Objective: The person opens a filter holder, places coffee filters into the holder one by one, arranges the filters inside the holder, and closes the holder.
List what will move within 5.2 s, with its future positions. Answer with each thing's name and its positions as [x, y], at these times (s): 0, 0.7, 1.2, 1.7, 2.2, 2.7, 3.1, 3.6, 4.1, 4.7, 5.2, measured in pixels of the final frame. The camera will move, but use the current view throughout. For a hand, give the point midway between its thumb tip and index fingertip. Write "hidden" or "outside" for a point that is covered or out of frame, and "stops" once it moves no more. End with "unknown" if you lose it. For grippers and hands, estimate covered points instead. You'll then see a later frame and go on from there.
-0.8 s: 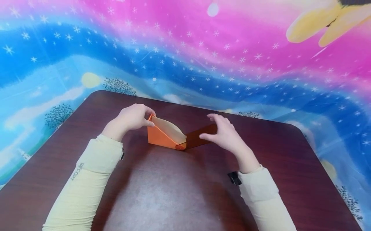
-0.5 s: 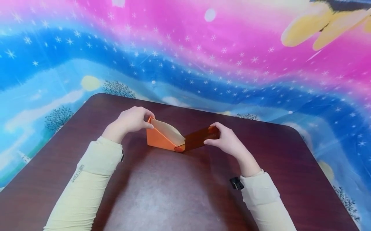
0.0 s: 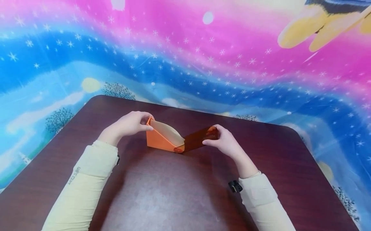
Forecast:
orange coffee filter holder with translucent lid: [165, 138] [168, 138] [178, 140] [185, 140] stops
left hand: [154, 126] [157, 128] [168, 130] [176, 131] [176, 130] [176, 131] stops
right hand: [208, 137] [207, 134] [210, 133] [211, 132] [206, 132] [202, 134] [197, 135] [195, 135] [193, 136] [190, 138] [189, 138]

